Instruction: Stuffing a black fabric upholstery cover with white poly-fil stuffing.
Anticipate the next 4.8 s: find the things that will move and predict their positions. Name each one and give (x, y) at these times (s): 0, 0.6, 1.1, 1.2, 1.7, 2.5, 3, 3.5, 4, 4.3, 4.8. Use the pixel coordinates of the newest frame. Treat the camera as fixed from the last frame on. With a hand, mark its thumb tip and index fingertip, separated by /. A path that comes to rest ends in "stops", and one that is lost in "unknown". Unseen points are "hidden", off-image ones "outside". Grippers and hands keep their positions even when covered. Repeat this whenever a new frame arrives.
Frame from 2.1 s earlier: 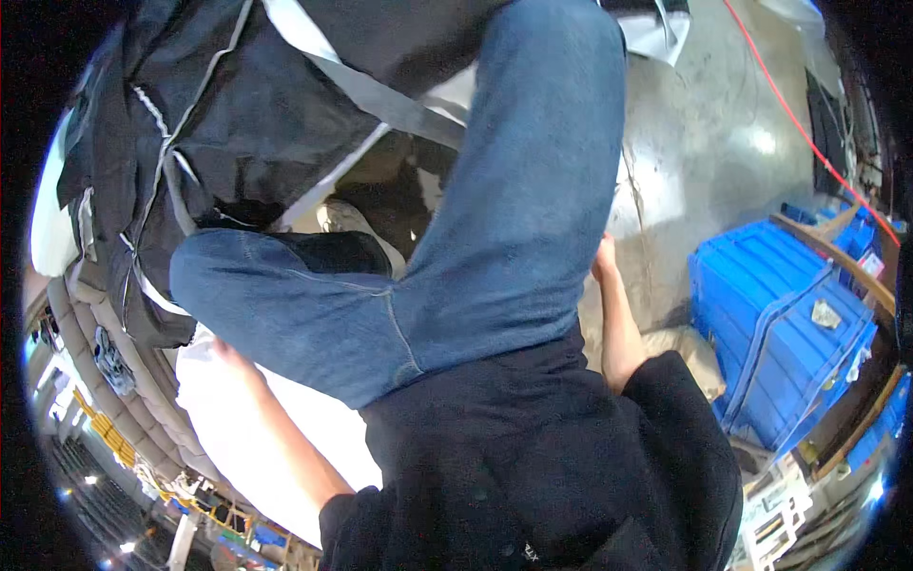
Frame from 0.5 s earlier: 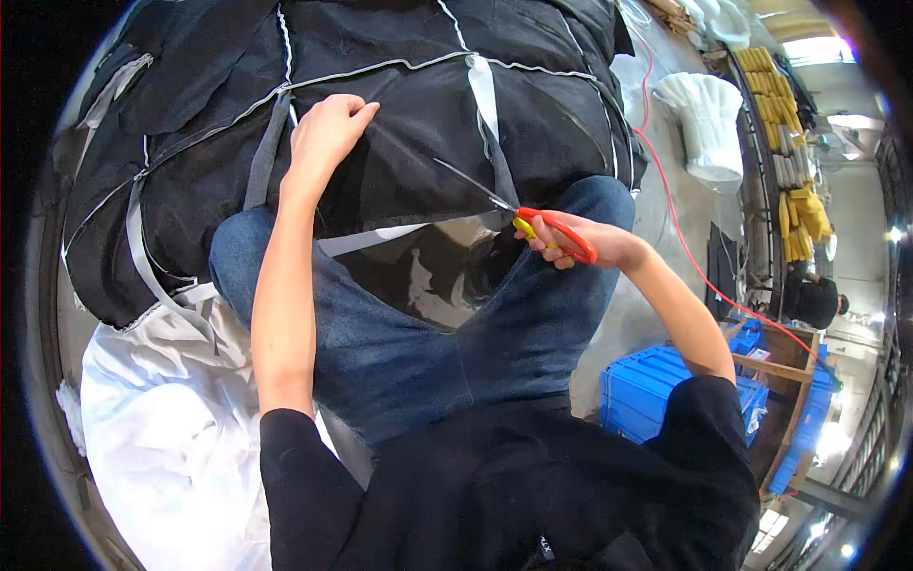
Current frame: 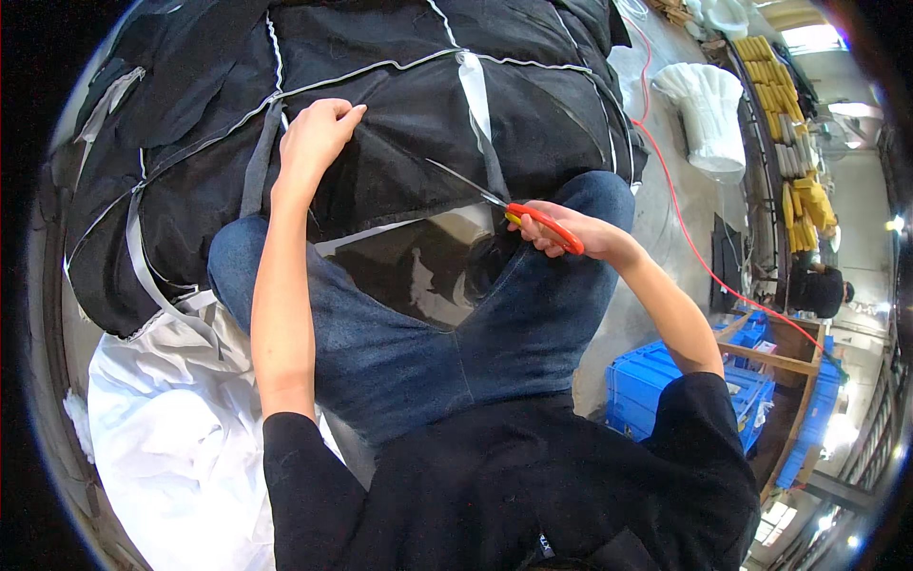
red and yellow scissors: (518, 213) (526, 213) (504, 185) (498, 178) (489, 169) (426, 128) (411, 123) (455, 110) (642, 240) (509, 198) (392, 149)
black fabric upholstery cover: (392, 126) (385, 122) (388, 113) (388, 113) (371, 123) (360, 139) (365, 131) (379, 122) (388, 110) (391, 101) (368, 93)
left hand: (361, 106)/(338, 132) (361, 108)/(339, 136) (372, 140)/(359, 177) (417, 190)/(403, 221) (415, 196)/(419, 217) (430, 212)/(430, 227) (431, 212)/(432, 225) (432, 214)/(431, 236) (361, 164)/(358, 137) (354, 172)/(356, 159) (357, 173)/(356, 161)
right hand: (523, 222)/(509, 226) (529, 236)/(516, 226) (519, 203)/(493, 198) (510, 196)/(487, 192) (499, 178)/(476, 184) (441, 125)/(435, 148) (412, 133)/(428, 145) (469, 118)/(454, 136) (707, 279)/(601, 254) (523, 213)/(491, 212) (402, 158)/(400, 178)

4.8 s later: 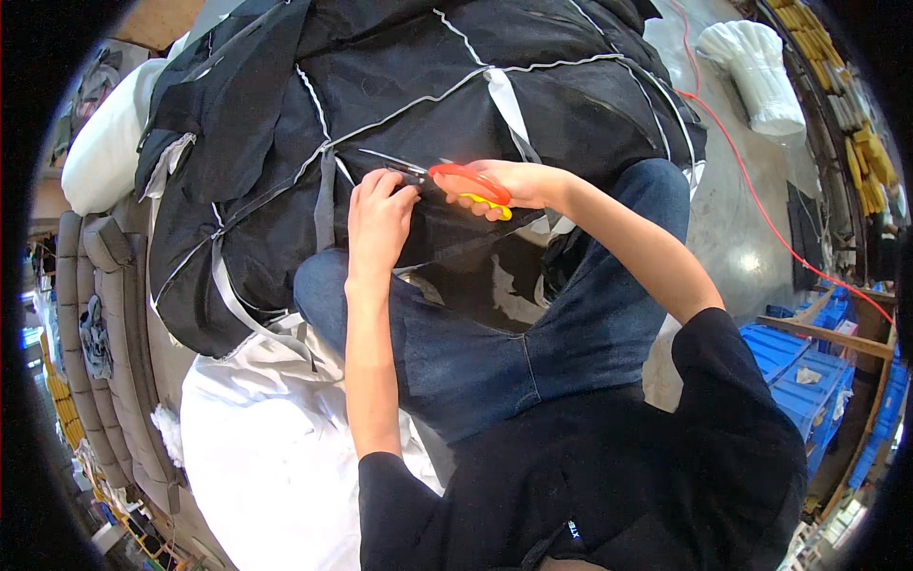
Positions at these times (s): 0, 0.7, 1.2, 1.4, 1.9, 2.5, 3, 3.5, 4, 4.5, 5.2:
red and yellow scissors: (439, 176) (601, 236) (639, 377) hidden hidden hidden hidden hidden hidden hidden (643, 354)
black fabric upholstery cover: (407, 128) (421, 127) (443, 132) (410, 147) stops
clump of white poly-fil stuffing: (381, 423) (381, 423) (381, 423) (381, 423) (381, 423) (381, 423) (379, 409) (383, 436) (380, 350) (451, 201) (443, 119)
left hand: (414, 201)/(411, 191) (425, 203)/(421, 192) (485, 224)/(486, 205) (440, 200)/(426, 193) (407, 230)/(408, 213) (415, 426)/(402, 432) (391, 381)/(369, 398) (385, 440)/(372, 433) (296, 325)/(281, 311) (396, 220)/(384, 198) (451, 183)/(444, 86)
right hand: (449, 184)/(454, 201) (608, 257)/(596, 247) (633, 373)/(640, 378) (626, 374)/(631, 375) (637, 331)/(641, 328) (625, 270)/(627, 263) (629, 243)/(629, 235) (678, 186)/(672, 181) (576, 304)/(512, 179) (470, 185)/(450, 155) (461, 120)/(461, 90)

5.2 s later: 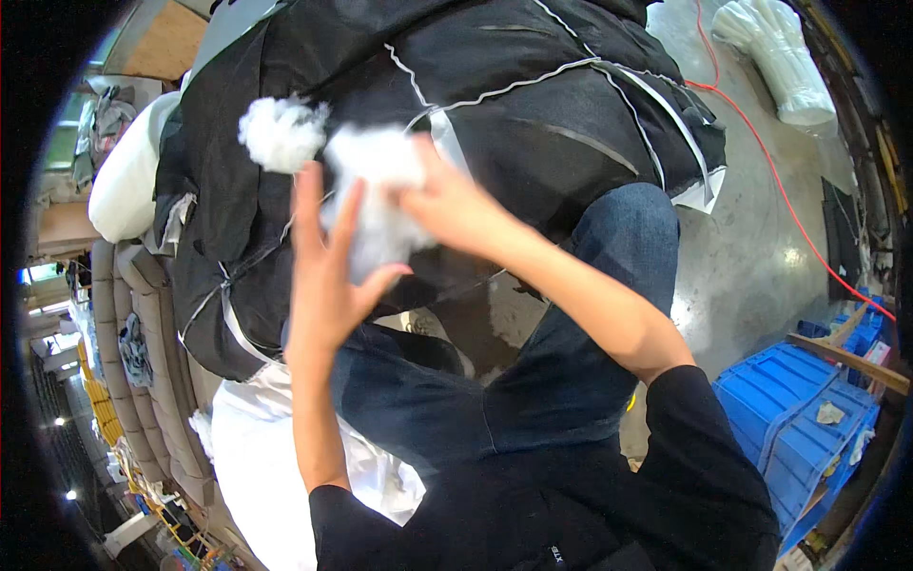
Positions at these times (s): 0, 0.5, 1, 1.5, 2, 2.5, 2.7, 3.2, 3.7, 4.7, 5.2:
black fabric upholstery cover: (428, 107) (428, 107) (428, 107) (407, 170) (406, 155) (416, 156) (405, 159) (407, 160) (409, 161) (402, 160) (402, 165)
clump of white poly-fil stuffing: (375, 193) (393, 238) (399, 238) (398, 267) (396, 248) hidden hidden hidden hidden hidden hidden
left hand: (391, 257)/(351, 174) (392, 288)/(395, 238) (411, 291)/(397, 248) (406, 301)/(419, 254) (415, 261)/(420, 220) (414, 258)/(406, 237) (423, 239)/(411, 228) (434, 237)/(420, 240) (437, 227)/(425, 228) (420, 244)/(411, 243) (431, 242)/(423, 242)
right hand: (396, 188)/(398, 150) (421, 274)/(409, 238) (433, 263)/(424, 244) (437, 252)/(430, 228) (440, 227)/(435, 203) (415, 247)/(406, 226) (415, 243)/(405, 219) (422, 248)/(411, 229) (418, 246)/(408, 230) (418, 247)/(416, 237) (420, 252)/(415, 243)

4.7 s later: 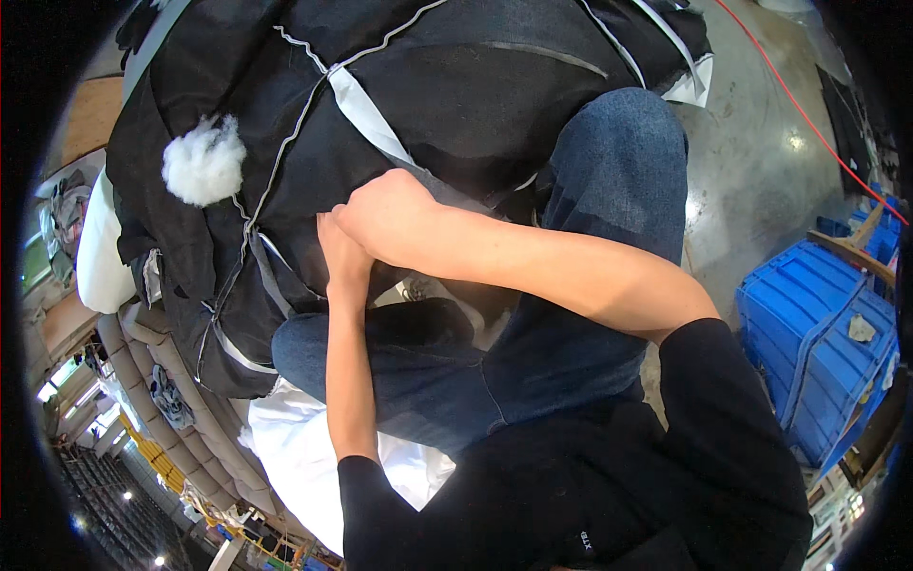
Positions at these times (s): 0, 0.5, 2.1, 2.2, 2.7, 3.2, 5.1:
black fabric upholstery cover: (331, 136) (334, 140) (348, 129) (346, 134) (344, 119) (344, 119) (279, 222)
small tuft of white poly-fil stuffing: (204, 163) (204, 163) (251, 195) (258, 221) (303, 197) (281, 244) (348, 229)
left hand: (375, 218)/(365, 220) (387, 212)/(379, 214) (277, 236)/(248, 210) (285, 257)/(255, 228) (368, 221)/(353, 192) (263, 254)/(248, 243) (342, 252)/(344, 245)
right hand: (363, 231)/(359, 220) (367, 237)/(360, 228) (383, 222)/(372, 208) (385, 226)/(373, 208) (374, 253)/(340, 213) (342, 185)/(316, 178) (354, 207)/(330, 208)

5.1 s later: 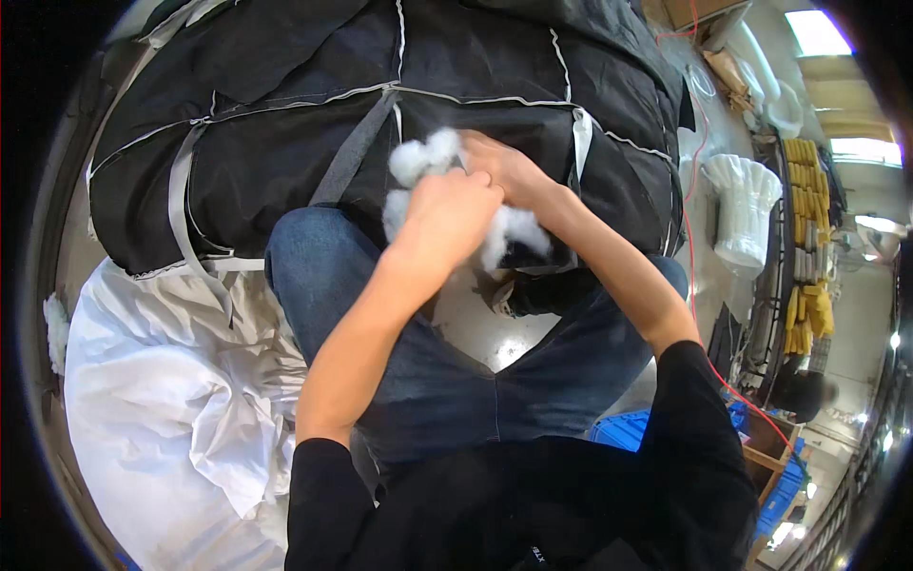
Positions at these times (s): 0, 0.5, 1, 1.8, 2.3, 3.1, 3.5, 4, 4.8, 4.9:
black fabric upholstery cover: (399, 121) (393, 125) (418, 123) (408, 122) (390, 137) (369, 146) (370, 146) (369, 149) (375, 142) (393, 138)
small tuft of white poly-fil stuffing: (456, 193) (469, 195) (519, 189) (462, 131) (424, 137) (466, 132) (460, 130) hidden hidden hidden
left hand: (474, 207)/(481, 204) (452, 191)/(470, 172) (522, 163)/(532, 150) (495, 203)/(490, 191) (488, 211)/(482, 198) (509, 203)/(493, 208) (498, 179)/(483, 180) (505, 198)/(484, 194) (484, 162)/(485, 147) (480, 159)/(482, 144)
right hand: (474, 183)/(452, 163) (521, 199)/(508, 145) (538, 225)/(542, 185) (450, 154)/(431, 151) (464, 142)/(448, 121) (458, 187)/(449, 176) (502, 179)/(480, 153) (460, 169)/(454, 144) (516, 214)/(503, 167) (538, 228)/(525, 194)

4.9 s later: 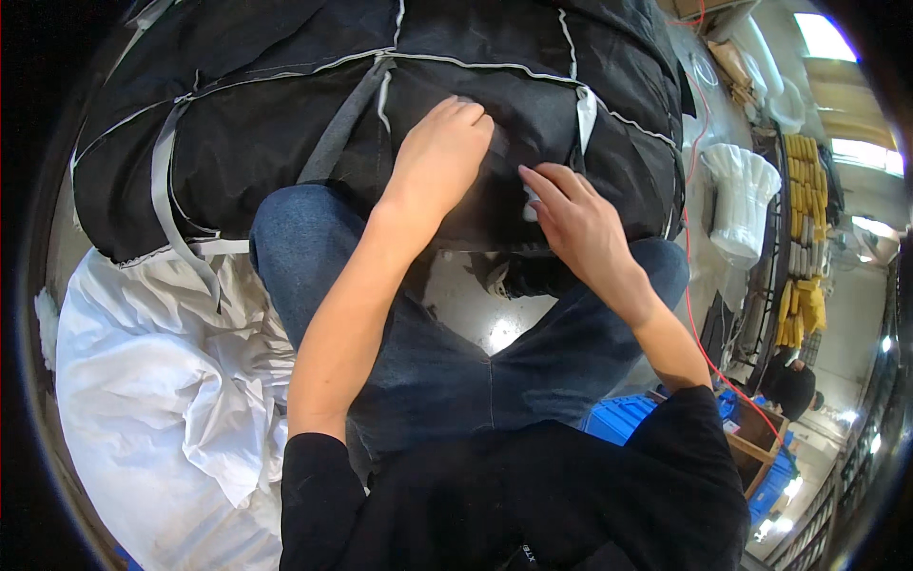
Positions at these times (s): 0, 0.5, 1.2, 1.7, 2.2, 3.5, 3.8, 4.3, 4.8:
black fabric upholstery cover: (392, 107) (417, 109) (567, 63) (567, 63) (567, 63) (567, 63) (567, 63) (490, 86) (415, 106)
clump of white poly-fil stuffing: hidden hidden (297, 542) (294, 514) (260, 503) (691, 151) (652, 173) (609, 164) (672, 136)
long wad of white poly-fil stuffing: hidden hidden hidden hidden hidden (135, 136) (157, 196) stops
left hand: (482, 135)/(485, 119) (494, 147)/(481, 139) (452, 262)/(463, 230) (293, 478)/(268, 489) (291, 471)/(284, 473) unknown
right hand: (542, 209)/(529, 172) (531, 167)/(526, 153) (502, 214)/(505, 178) (501, 196)/(523, 193) (371, 113)/(370, 74) (637, 119)/(630, 102) (548, 148)/(548, 104) (550, 159)/(541, 140) (647, 128)/(655, 113)

